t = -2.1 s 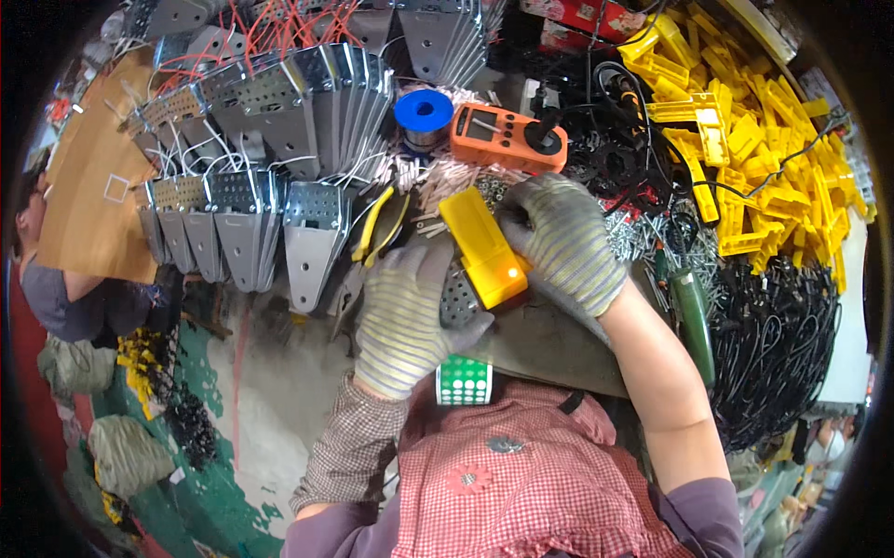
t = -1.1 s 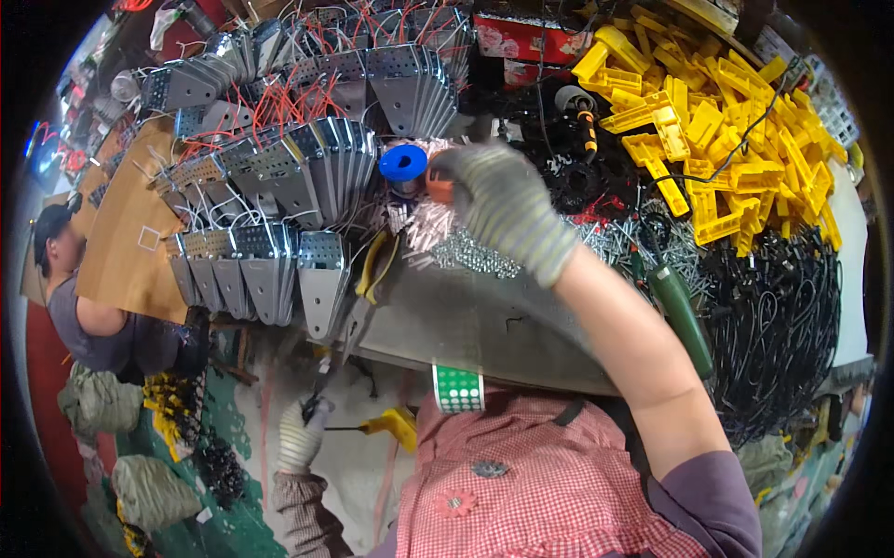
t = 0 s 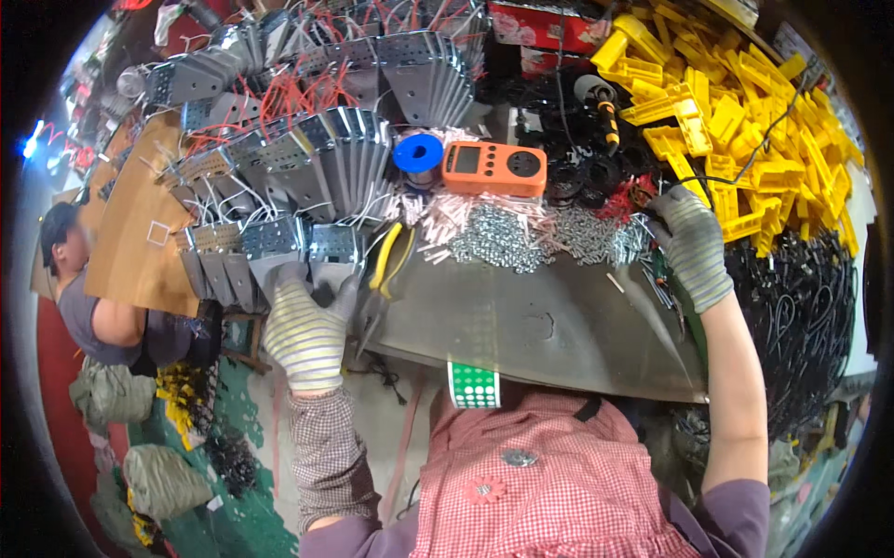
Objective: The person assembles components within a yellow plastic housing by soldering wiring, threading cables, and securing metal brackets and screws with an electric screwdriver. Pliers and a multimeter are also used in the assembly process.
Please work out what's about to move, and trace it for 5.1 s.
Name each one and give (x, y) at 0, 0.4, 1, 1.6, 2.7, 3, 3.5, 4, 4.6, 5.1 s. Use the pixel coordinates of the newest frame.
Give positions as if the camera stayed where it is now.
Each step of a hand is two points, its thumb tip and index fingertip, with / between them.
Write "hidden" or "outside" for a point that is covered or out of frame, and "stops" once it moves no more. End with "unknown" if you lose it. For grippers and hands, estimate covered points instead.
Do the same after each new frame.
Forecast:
gray metal heating plate with white wires: (278, 254) (279, 255) (318, 296) (504, 332) (522, 345) (528, 346) (526, 354) (572, 337) (584, 338) hidden
black plastic ring: hidden (665, 259) (625, 331) (632, 328) (567, 360) (570, 357) (565, 359) (596, 338) (606, 346) hidden
yellow plastic housing half: hidden hidden hidden hidden hidden hidden hidden hidden (797, 173) (697, 280)
left hand: (348, 285)/(303, 270) (318, 291)/(287, 270) (356, 318)/(317, 290) (567, 353)/(586, 320) (578, 374)/(599, 312) (579, 376)/(599, 315) (570, 380)/(591, 320) (582, 349)/(606, 288) (596, 327)/(625, 277) (644, 308)/(666, 274)
right hand: (660, 223)/(657, 207) (650, 272)/(666, 249) (620, 362)/(631, 318) (631, 356)/(642, 301) (742, 176)/(749, 167) (793, 132)/(797, 127) (810, 170)/(805, 163) (795, 179)/(792, 160) (790, 163)/(796, 154) (728, 273)/(728, 266)

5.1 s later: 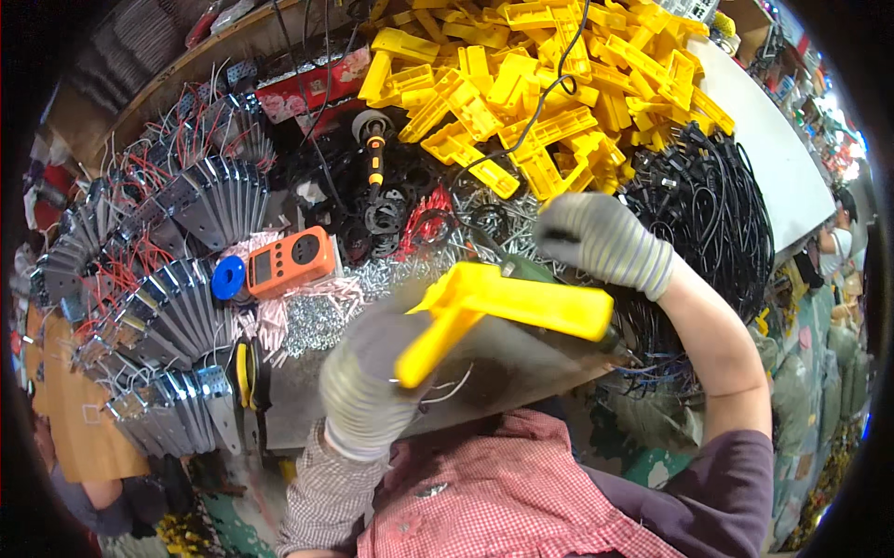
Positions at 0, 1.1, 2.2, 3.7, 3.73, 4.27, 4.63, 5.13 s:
gray metal heating plate with white wires: hidden (387, 413) (387, 413) (383, 410) (383, 410) (387, 409) (392, 398) (397, 398)
yellow plastic housing half: (475, 296) (397, 322) (389, 324) (430, 364) (430, 364) (432, 365) (429, 374) (436, 372)
long silver screws: hidden (432, 292) (378, 322) (459, 381) (458, 381) hidden hidden hidden
green electric screwdriver: (528, 273) (528, 273) (528, 273) (528, 273) (528, 273) (528, 273) (528, 273) (542, 294)
left hand: (432, 350)/(423, 316) (383, 373)/(345, 342) (384, 374)/(351, 346) (425, 424)/(396, 343) (425, 425)/(397, 343) (426, 429)/(397, 346) (430, 421)/(406, 324) (437, 419)/(414, 321)
right hand: (542, 250)/(542, 241) (443, 285)/(444, 273) (384, 324)/(388, 283) (471, 386)/(446, 357) (469, 386)/(445, 356) (461, 394)/(443, 358) (478, 378)/(463, 336) (582, 335)/(563, 275)

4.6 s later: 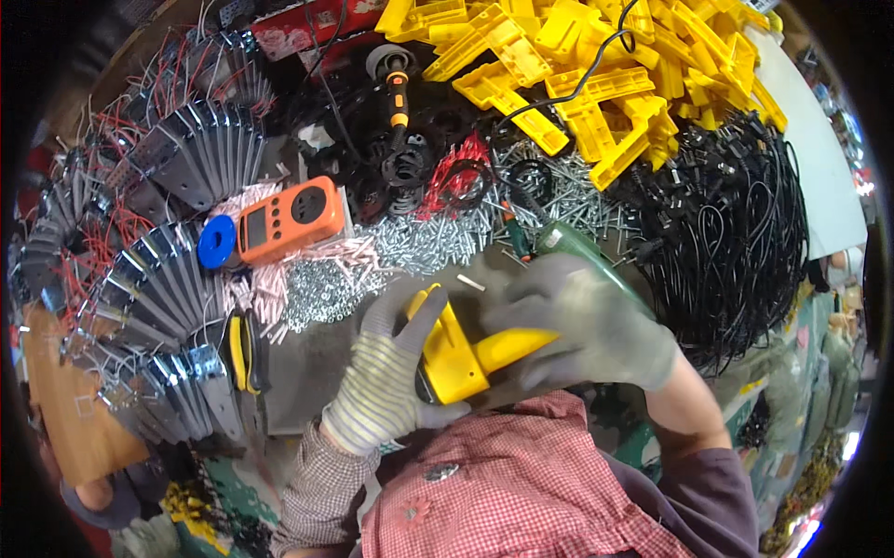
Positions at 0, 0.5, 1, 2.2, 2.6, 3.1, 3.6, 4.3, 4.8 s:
gray metal heating plate with white wires: (422, 382) (429, 383) (429, 385) (427, 386) (426, 382) (401, 377) (401, 377) (387, 393) (386, 392)
green electric screwdriver: (584, 259) (600, 271) (615, 261) (661, 239) (617, 278) (612, 280) (608, 284) stops
left hand: (462, 407)/(446, 294) (470, 405)/(458, 291) (471, 402)/(455, 296) (465, 406)/(450, 296) (471, 403)/(458, 298) (413, 369)/(392, 312) (295, 336)/(286, 336) (420, 379)/(410, 377) (423, 384)/(414, 363)
right hand: (535, 371)/(519, 316) (634, 321)/(627, 252) (648, 296)/(638, 281) (715, 206)/(655, 169) (679, 246)/(638, 224) (668, 260)/(638, 225) (673, 258)/(640, 222) (674, 254)/(645, 234) (676, 257)/(647, 238)

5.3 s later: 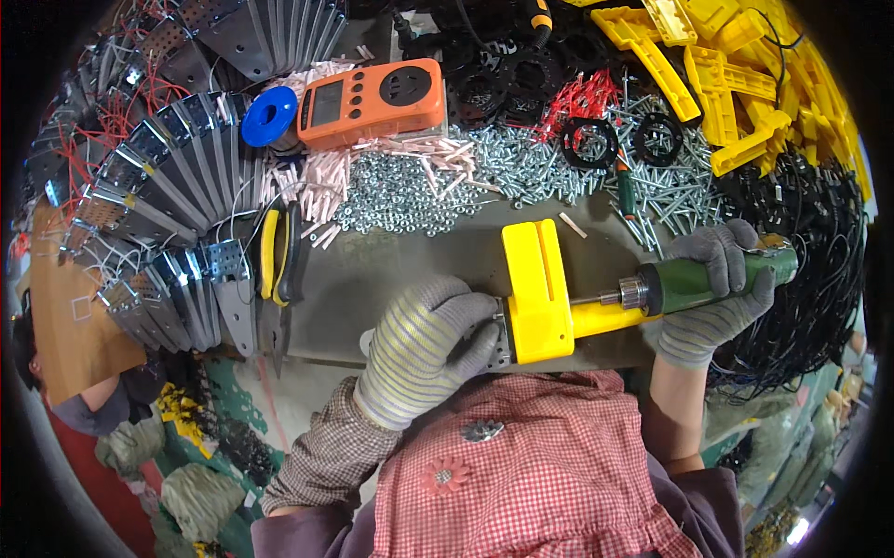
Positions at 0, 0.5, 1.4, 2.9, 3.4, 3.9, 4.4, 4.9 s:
gray metal heating plate with white wires: (454, 339) (449, 339) (454, 343) (467, 331) (462, 329) (470, 323) (498, 331) (485, 328)
yellow plastic housing half: (549, 304) (549, 303) (544, 302) (543, 302) (546, 299) (529, 299) (558, 305) (542, 303)
green electric screwdriver: (712, 276) (709, 276) (708, 270) (708, 321) (710, 315) (713, 319) hidden (865, 229)
left hand: (484, 335)/(487, 305) (488, 330)/(496, 306) (486, 327)/(494, 307) (493, 361)/(487, 361) (494, 361)/(496, 348) (479, 359)/(482, 357) (495, 365)/(500, 357) (469, 361)/(486, 342)
right hand: (777, 275)/(758, 245) (776, 277)/(757, 245) (784, 278)/(762, 230) (773, 321)/(753, 293) (775, 318)/(754, 287) (773, 326)/(743, 292) unknown

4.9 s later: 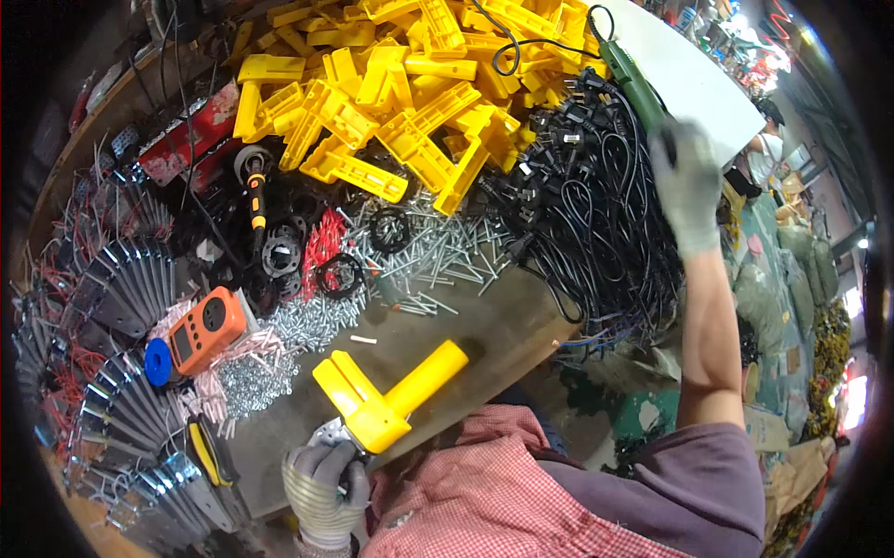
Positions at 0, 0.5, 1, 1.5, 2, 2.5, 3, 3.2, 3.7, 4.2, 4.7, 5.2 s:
gray metal heating plate with white wires: (328, 442) (331, 454) (329, 471) (256, 464) stops
yellow plastic housing half: (374, 405) (373, 409) (389, 437) (351, 447) stops
black power cord with plug: hidden (632, 194) (490, 222) (485, 245) (457, 261) (431, 263) (446, 259) (437, 261) (436, 263) (431, 264) (446, 258) (446, 260)
small white insulating sleeve: (363, 339) (363, 339) (363, 339) (363, 339) (350, 361) (334, 390) (338, 396) (340, 399) (348, 399) (357, 398) (365, 398) (374, 405)
left hand: (355, 468)/(349, 450) (339, 462)/(318, 434) (347, 485)/(337, 452) (337, 372)/(333, 355) (368, 337)/(367, 327) (338, 402)/(322, 392) (352, 410)/(343, 396) (343, 414)/(329, 402) (345, 419)/(338, 404) (367, 420)/(360, 408) (262, 353)/(258, 337) (301, 403)/(294, 388)
right hand: (647, 144)/(653, 123) (638, 194)/(642, 192) (514, 201)/(509, 210) (533, 270)/(541, 240) (403, 397)/(395, 384) (355, 380)/(361, 368) (373, 395)/(373, 382) (372, 394)/(375, 381) (379, 401)/(378, 387) (392, 398)/(366, 370) (391, 379)/(389, 363) (391, 388)/(391, 374)

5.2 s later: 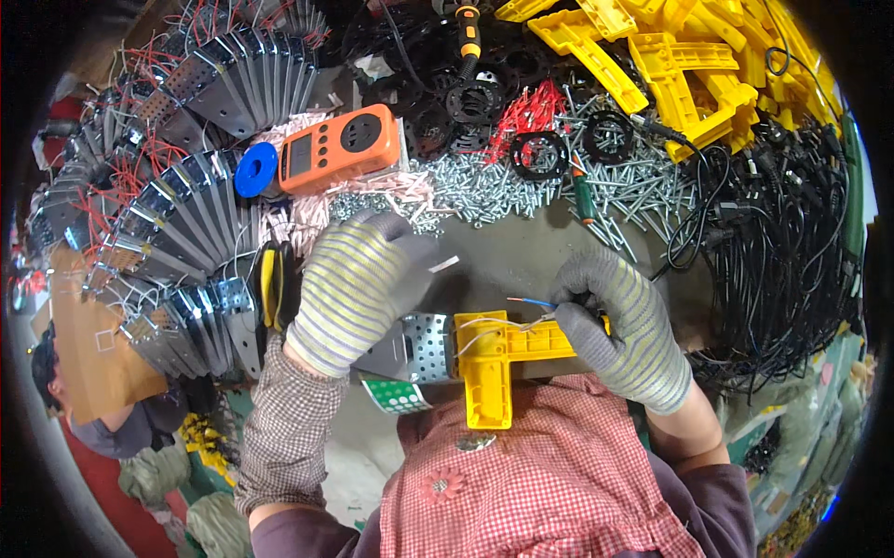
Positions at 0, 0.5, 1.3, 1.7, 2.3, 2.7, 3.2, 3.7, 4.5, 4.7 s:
small white insulating sleeve: (531, 324) (550, 385) (561, 383) (563, 382) (552, 377) hidden hidden hidden hidden hidden
small white insulating sleeve: (444, 264) (466, 277) (513, 306) (520, 317) (518, 319) (517, 321) (515, 323) (521, 309) (520, 301) (578, 256)
left hand: (422, 277)/(422, 257) (440, 257)/(436, 244) (497, 327)/(494, 299) (501, 331)/(500, 309) (512, 332)/(510, 315) (520, 359)/(524, 336) (460, 316)/(451, 302) (496, 338)/(489, 328) (467, 287)/(460, 285) (428, 208)/(427, 209)
right hand: (559, 314)/(565, 297) (544, 328)/(550, 309) (551, 324)/(558, 310) (551, 324)/(556, 310) (541, 330)/(548, 315) (552, 340)/(545, 294) (528, 331)/(529, 312) (530, 324)/(530, 303) (531, 314)/(531, 295) (565, 280)/(564, 273)

